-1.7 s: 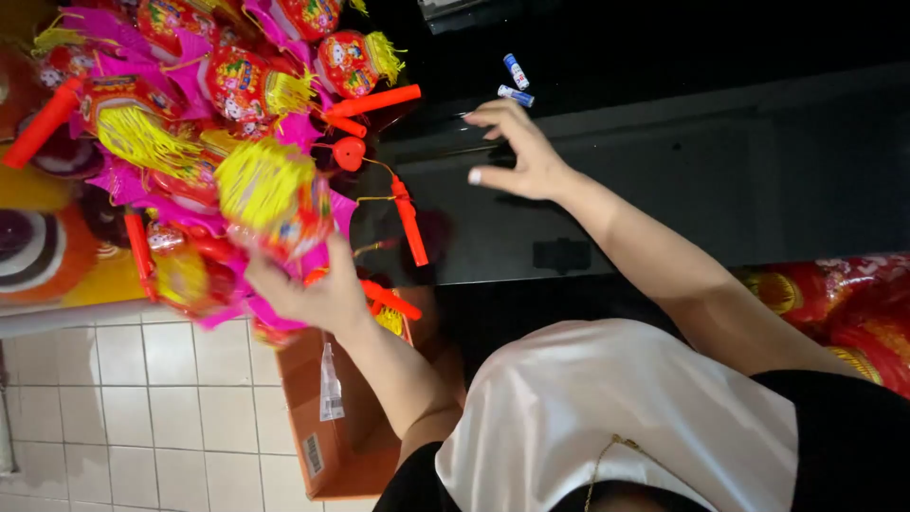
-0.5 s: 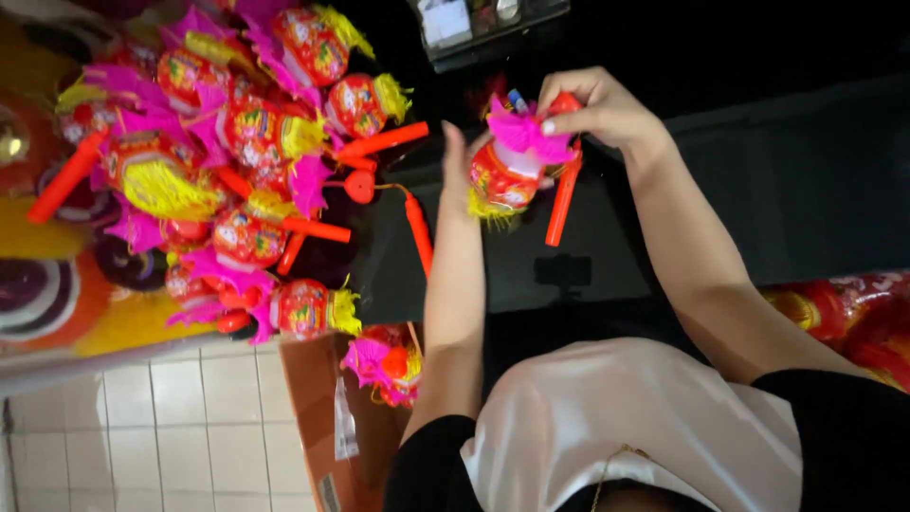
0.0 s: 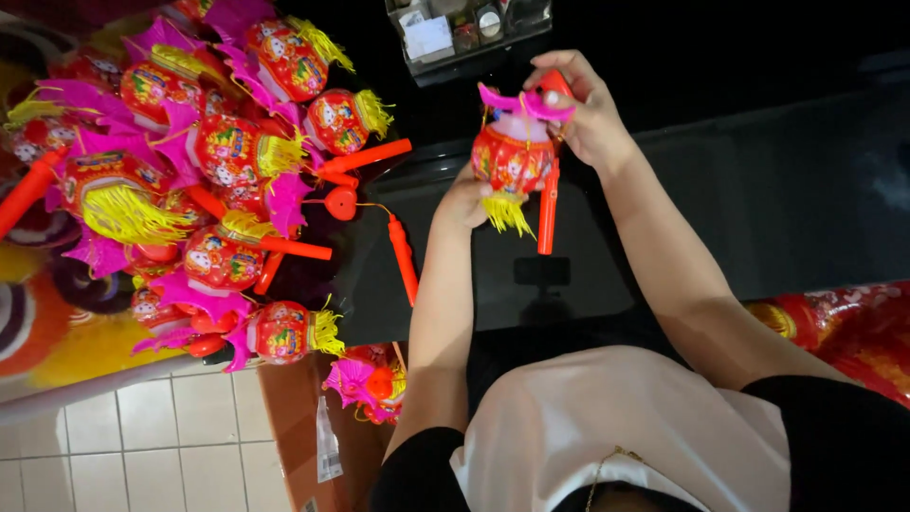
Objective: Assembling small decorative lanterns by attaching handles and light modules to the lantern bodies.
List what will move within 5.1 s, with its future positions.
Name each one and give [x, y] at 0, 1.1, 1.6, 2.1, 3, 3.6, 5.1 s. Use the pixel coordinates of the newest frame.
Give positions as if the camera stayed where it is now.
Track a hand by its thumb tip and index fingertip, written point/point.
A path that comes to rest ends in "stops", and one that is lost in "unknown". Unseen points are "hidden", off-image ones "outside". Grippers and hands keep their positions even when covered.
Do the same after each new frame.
red lantern with pink top and yellow tassel: [513, 154] [485, 137] [440, 126] [455, 121] [450, 120] [450, 121] [485, 147]
red plastic lantern handle tube: [547, 210] [567, 184] [582, 135] [550, 132] [537, 101] [532, 106] [528, 132]
left hand: [497, 190]/[520, 158] [500, 180]/[494, 177] [473, 157]/[456, 160] [491, 151]/[469, 162] [485, 151]/[464, 167] [485, 148]/[463, 164] [521, 190]/[509, 173]
right hand: [548, 99]/[537, 67] [543, 108]/[528, 87] [551, 98]/[523, 92] [537, 82]/[515, 105] [532, 87]/[513, 84] [528, 91]/[516, 110] [511, 150]/[492, 111]

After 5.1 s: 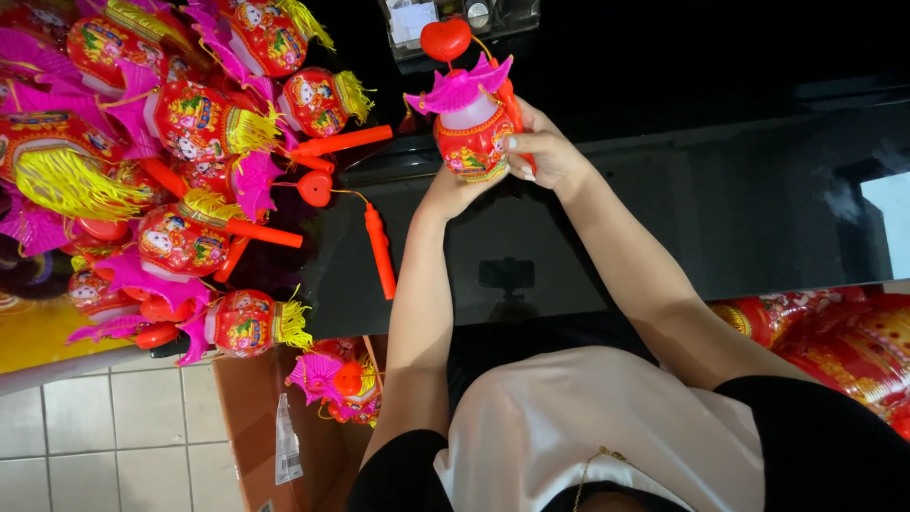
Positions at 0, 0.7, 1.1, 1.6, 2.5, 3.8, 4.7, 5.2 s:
red lantern with pink top and yellow tassel: [473, 138] [461, 133] [452, 130] [452, 130] [453, 133] [466, 149] [470, 145] [469, 138]
red plastic lantern handle tube: [518, 125] [510, 121] [518, 105] [521, 110] [518, 123] [517, 124] [522, 126] [519, 113]
left hand: [508, 183]/[496, 166] [442, 143]/[442, 110] [425, 127]/[445, 109] [427, 131]/[445, 114] [418, 128]/[446, 109] [450, 148]/[458, 115] [452, 150]/[457, 116] [497, 155]/[441, 103]
right hand: [501, 142]/[482, 101] [512, 97]/[477, 102] [516, 88]/[495, 96] [517, 87]/[495, 103] [504, 106]/[491, 108] [489, 149]/[477, 89] [494, 141]/[478, 103] [514, 126]/[488, 94]

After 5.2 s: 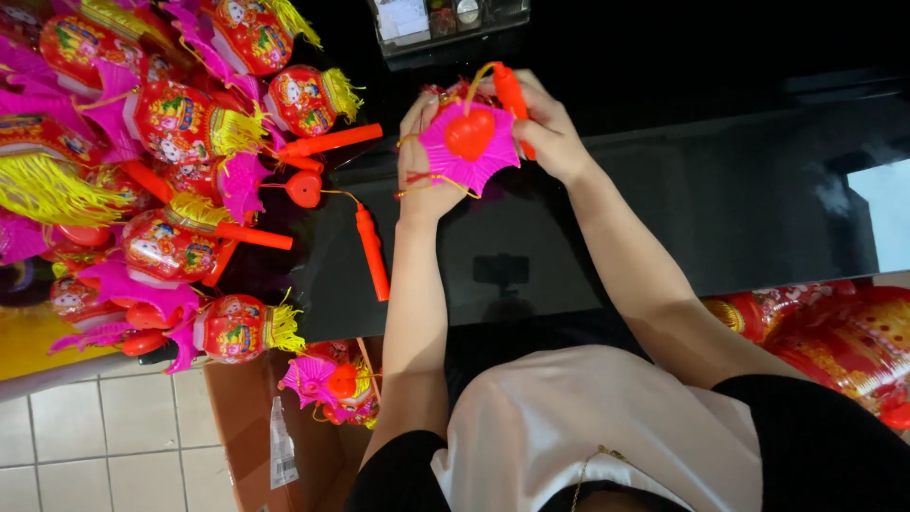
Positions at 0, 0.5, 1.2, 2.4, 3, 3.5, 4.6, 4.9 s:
red lantern with pink top and yellow tassel: [464, 135] [468, 125] [416, 161] [380, 187] stops
red plastic lantern handle tube: [515, 110] [521, 109] [512, 97] [507, 104] [501, 99] [497, 106] stops
left hand: [493, 152]/[434, 99] [488, 179]/[443, 135] [389, 141]/[348, 124] [452, 101]/[460, 88] [447, 98]/[452, 84] [444, 100]/[449, 88] stops
right hand: [510, 123]/[483, 90] [509, 124]/[495, 98] [514, 103]/[510, 90] [513, 111]/[526, 114] [520, 99]/[529, 117] [515, 103]/[522, 122] [506, 111]/[506, 88] [508, 108]/[507, 114]

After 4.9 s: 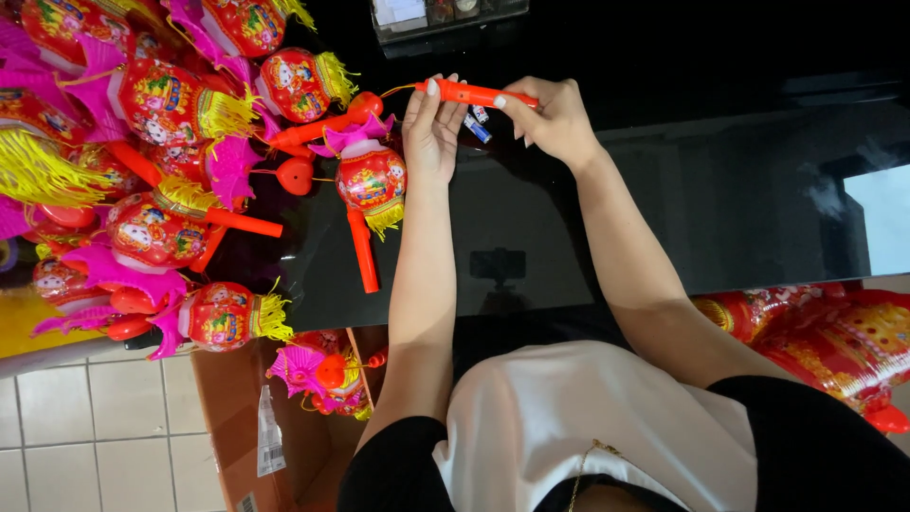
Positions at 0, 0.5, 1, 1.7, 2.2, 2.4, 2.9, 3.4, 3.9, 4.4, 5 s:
red plastic lantern handle tube: [489, 97] [486, 96] [488, 87] [436, 107] [431, 112] [438, 114] [464, 125] [474, 131] stops
blue and white battery: [479, 112] [479, 112] [479, 112] [468, 103] [464, 97] [476, 92] [512, 76] [530, 66] [523, 69] [519, 71] [513, 92]
blue and white battery: [478, 129] [478, 129] [478, 129] [478, 129] [469, 118] [469, 122] [503, 101] [503, 74] [493, 83] [498, 83] hidden
left hand: [432, 87]/[436, 78] [431, 85]/[433, 82] [422, 84]/[421, 95] [422, 88]/[414, 93] [421, 88]/[418, 101] [432, 88]/[424, 105] [472, 105]/[450, 120] [488, 120]/[456, 121] [494, 128]/[459, 124] [491, 124]/[456, 123] [488, 120]/[455, 122]
right hand: [499, 98]/[498, 104] [492, 109]/[500, 96] [498, 99]/[505, 79] [475, 106]/[466, 95] [465, 117]/[460, 95] [469, 121]/[463, 89] [493, 70]/[490, 76] [517, 58]/[512, 54] [508, 63]/[509, 61] [503, 68]/[501, 63] [515, 72]/[501, 40]

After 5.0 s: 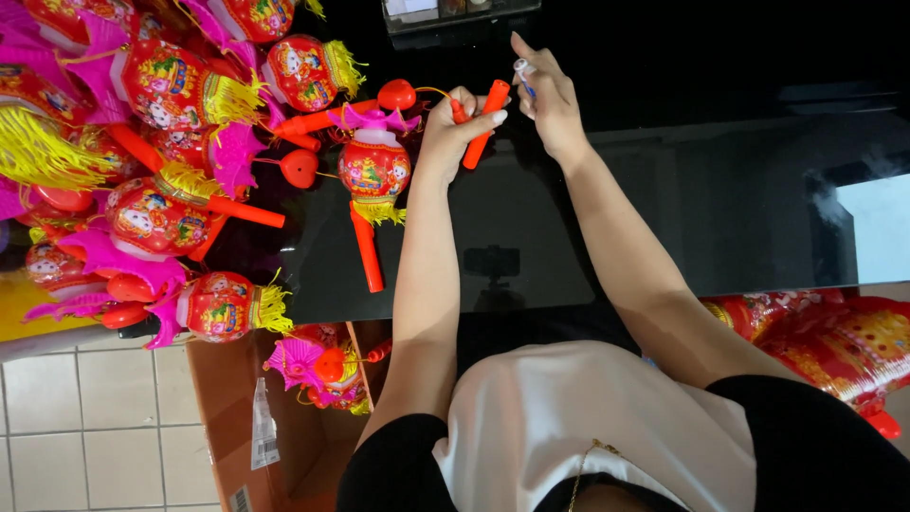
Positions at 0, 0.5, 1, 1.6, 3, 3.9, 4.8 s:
red plastic lantern handle tube: [485, 125] [489, 129] [470, 89] [472, 108] [475, 95] [484, 105] [497, 118]
blue and white battery: [528, 90] [540, 80] [465, 59] [434, 87] hidden hidden hidden
left hand: [500, 117]/[467, 118] [508, 128]/[472, 121] [477, 93]/[448, 105] [411, 74]/[423, 73] [455, 80]/[443, 54] [457, 84]/[450, 65] [465, 88]/[461, 64]
right hand: [529, 69]/[515, 36] [516, 83]/[519, 87] [464, 129]/[486, 53] [471, 117]/[462, 100] [483, 101]/[475, 102] [474, 112]/[480, 105] [492, 96]/[483, 119]

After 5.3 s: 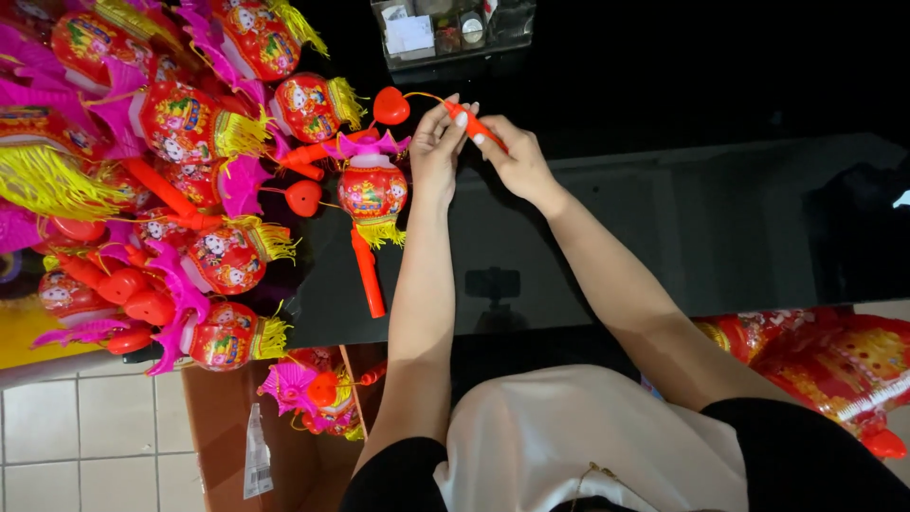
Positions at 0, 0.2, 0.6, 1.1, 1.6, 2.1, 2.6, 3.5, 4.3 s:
red lantern with pink top and yellow tassel: [373, 189] [373, 189] [394, 180] [417, 151] [453, 154] [470, 175] [495, 252] [416, 199] [404, 183]
red plastic lantern handle tube: [482, 134] [478, 130] [501, 138] [524, 129] [542, 137] [559, 131] [562, 214] [515, 184] [515, 165]
left hand: [466, 117]/[456, 97] [469, 118]/[462, 94] [457, 156]/[445, 136] [447, 152]/[362, 143] [431, 163]/[449, 148] [497, 232]/[470, 159] [474, 266]/[469, 274] [439, 210]/[405, 217] [503, 154]/[513, 130]
right hand: [477, 136]/[471, 127] [482, 129]/[474, 135] [492, 119]/[482, 121] [520, 105]/[503, 107] [553, 102]/[525, 125] [546, 155]/[541, 126] [552, 268]/[553, 263] [509, 153]/[485, 171] [516, 151]/[500, 163]

